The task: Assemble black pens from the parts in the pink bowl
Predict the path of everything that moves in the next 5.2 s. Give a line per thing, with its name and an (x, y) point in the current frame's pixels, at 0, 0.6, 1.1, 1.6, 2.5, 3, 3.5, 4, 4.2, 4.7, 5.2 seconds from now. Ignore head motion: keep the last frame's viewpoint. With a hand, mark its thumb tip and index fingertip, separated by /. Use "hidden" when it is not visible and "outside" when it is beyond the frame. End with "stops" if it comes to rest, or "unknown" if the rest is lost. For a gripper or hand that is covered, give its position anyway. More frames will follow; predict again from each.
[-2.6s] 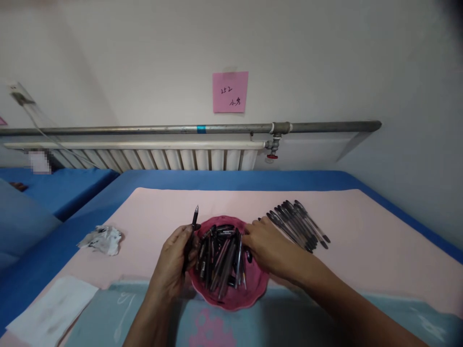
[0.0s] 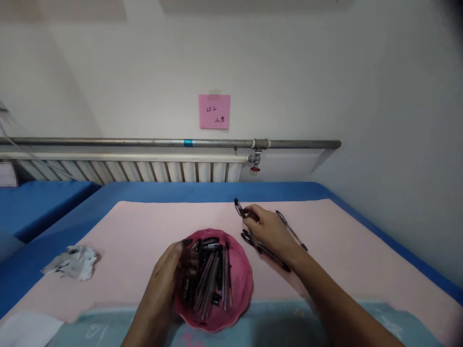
clear pen barrel: hidden hidden hidden (189, 253) (203, 253) (205, 259) (183, 258) (172, 257) (175, 257) (177, 255) (176, 245)
thin black ink refill: hidden hidden hidden hidden (233, 217) (223, 232) (188, 236) (176, 234) (179, 233) (179, 232) (161, 235)
right hand: (247, 218)/(242, 215) (235, 236)/(235, 243) (224, 269)/(219, 265) (223, 267)/(214, 259) (231, 217)/(234, 215) (223, 232)/(223, 231) (228, 239)/(224, 244) (218, 260)/(211, 266) (209, 262)/(207, 266) (204, 259)/(203, 263) (201, 264)/(192, 259)

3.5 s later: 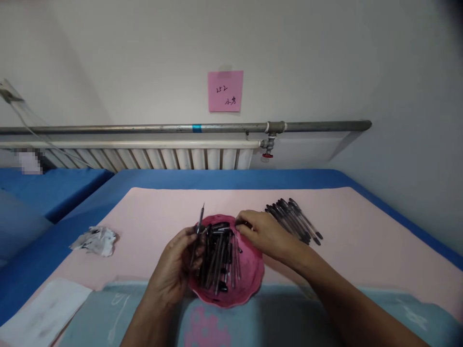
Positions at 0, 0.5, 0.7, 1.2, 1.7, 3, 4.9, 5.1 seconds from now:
clear pen barrel: (196, 241) (186, 239) (188, 239) (190, 237) (189, 228) (191, 230) (183, 236) (199, 237)
thin black ink refill: (200, 220) (189, 218) (192, 217) (191, 216) (175, 218) (176, 220) (184, 215) (202, 220)
left hand: (201, 234)/(200, 230) (189, 230)/(190, 227) (192, 231)/(193, 227) (193, 230)/(195, 226) (191, 227)/(188, 226) (196, 227)/(188, 227) (189, 228)/(188, 228) (202, 232)/(200, 238)
right hand: (240, 224)/(237, 229) (231, 244)/(224, 249) (221, 246)/(219, 249) (216, 242)/(215, 247) (214, 247)/(205, 242) (213, 245)/(210, 247) (230, 248)/(221, 251) (233, 222)/(224, 215)

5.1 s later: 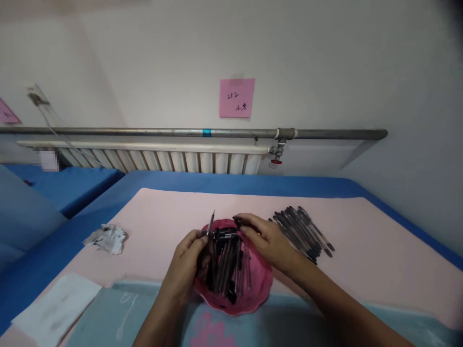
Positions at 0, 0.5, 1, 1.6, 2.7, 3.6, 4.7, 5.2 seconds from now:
clear pen barrel: (208, 241) (228, 244) (227, 249) (221, 251) (214, 244) (221, 245) stops
black pen grip sleeve: (238, 223) (241, 222) (233, 236) (226, 244) (220, 236) (227, 241) stops
left hand: (211, 237)/(208, 242) (227, 247)/(228, 250) (229, 248)/(228, 249) (229, 246)/(226, 247) (222, 243)/(224, 241) (229, 248)/(231, 242) (230, 245)/(234, 236) (230, 245)/(234, 237)
right hand: (242, 228)/(233, 220) (241, 223)/(243, 216) (236, 230)/(238, 224) (230, 244)/(231, 231) (247, 253)/(244, 260) (239, 224)/(239, 222) (238, 224)/(236, 225) (236, 226)/(237, 227)

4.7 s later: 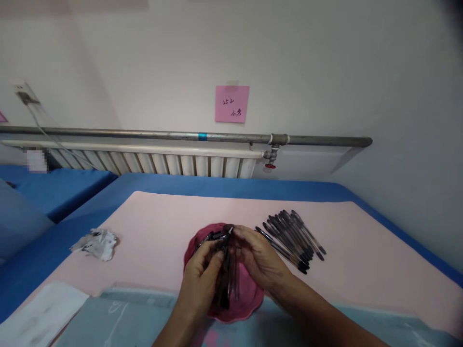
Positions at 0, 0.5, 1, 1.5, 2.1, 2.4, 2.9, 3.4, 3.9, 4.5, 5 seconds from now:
clear pen barrel: (216, 248) (216, 249) (215, 249) (213, 251) (197, 245) (198, 244) (195, 241) (190, 239) (192, 239) (202, 249) (202, 250)
black pen grip sleeve: (222, 241) (221, 242) (221, 243) (220, 243) (203, 232) (205, 232) (201, 230) (195, 228) (196, 227) (211, 241) (211, 241)
small metal pen tip: (231, 230) (229, 232) (229, 233) (229, 234) (208, 223) (209, 223) (205, 221) (199, 218) (199, 218) (219, 234) hidden
left hand: (223, 249)/(228, 241) (223, 250)/(228, 241) (224, 250)/(228, 241) (221, 252)/(227, 243) (203, 241)/(205, 239) (203, 241)/(205, 241) (201, 238)/(202, 239) (196, 236)/(197, 237) (199, 236)/(199, 238) (208, 250)/(215, 244) (209, 252)/(213, 245)
right hand: (232, 229)/(229, 229) (230, 230)/(231, 231) (229, 232)/(229, 232) (229, 234)/(232, 235) (222, 258)/(211, 256) (220, 273)/(214, 272) (233, 259)/(232, 262) (231, 243)/(223, 241) (226, 240)/(220, 236) (232, 230)/(222, 222) (233, 238)/(217, 227)

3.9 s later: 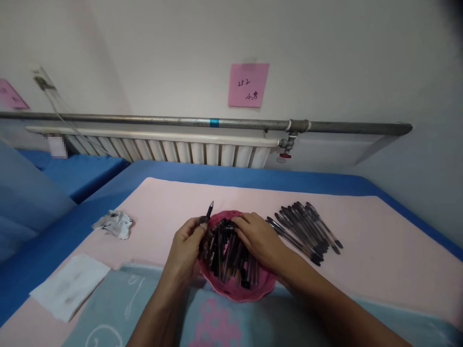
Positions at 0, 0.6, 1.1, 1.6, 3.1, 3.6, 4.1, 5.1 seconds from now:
clear pen barrel: (205, 225) (215, 234) (215, 235) (216, 240) (230, 230) (288, 206) hidden hidden
black pen grip sleeve: (209, 213) (223, 227) (224, 228) hidden hidden hidden hidden hidden
small metal pen tip: (212, 204) (232, 221) hidden hidden hidden hidden hidden hidden
black pen cap: hidden (240, 216) (235, 223) (229, 231) (237, 214) (276, 194) hidden hidden
left hand: (211, 222)/(211, 224) (221, 236)/(227, 230) (222, 237)/(225, 231) (222, 240)/(225, 230) (232, 235)/(234, 234) (227, 233)/(227, 235) (201, 220)/(201, 219) (224, 245)/(223, 242)
right hand: (238, 227)/(232, 224) (245, 218)/(234, 209) (246, 226)/(230, 214) (242, 232)/(228, 221) (233, 230)/(230, 228) (285, 205)/(282, 209) (296, 222)/(291, 224) (261, 231)/(261, 237)

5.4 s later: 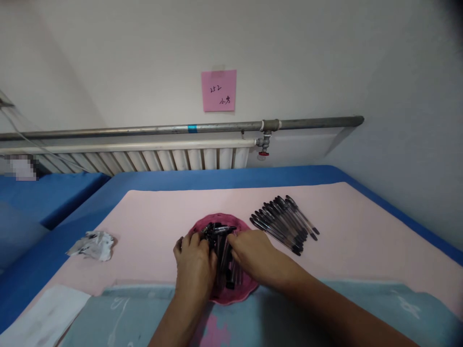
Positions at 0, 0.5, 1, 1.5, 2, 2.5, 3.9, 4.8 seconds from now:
thin black ink refill: hidden (190, 224) (186, 228) (179, 227) (181, 228) (167, 226) (210, 207) (183, 220)
clear pen barrel: hidden (227, 234) (226, 251) (223, 259) (229, 249) (225, 253) (221, 247) (196, 244)
left hand: (209, 248)/(210, 248) (196, 232)/(199, 236) (202, 233)/(203, 229) (198, 231)/(197, 234) (198, 232)/(200, 230) (187, 228)/(186, 219) (227, 253)/(224, 238) (199, 232)/(198, 232)
right hand: (235, 247)/(234, 249) (231, 239)/(222, 232) (221, 242)/(216, 235) (220, 258)/(214, 251) (224, 242)/(217, 238) (222, 245)/(215, 238) (218, 236)/(215, 226) (228, 279)/(224, 282)

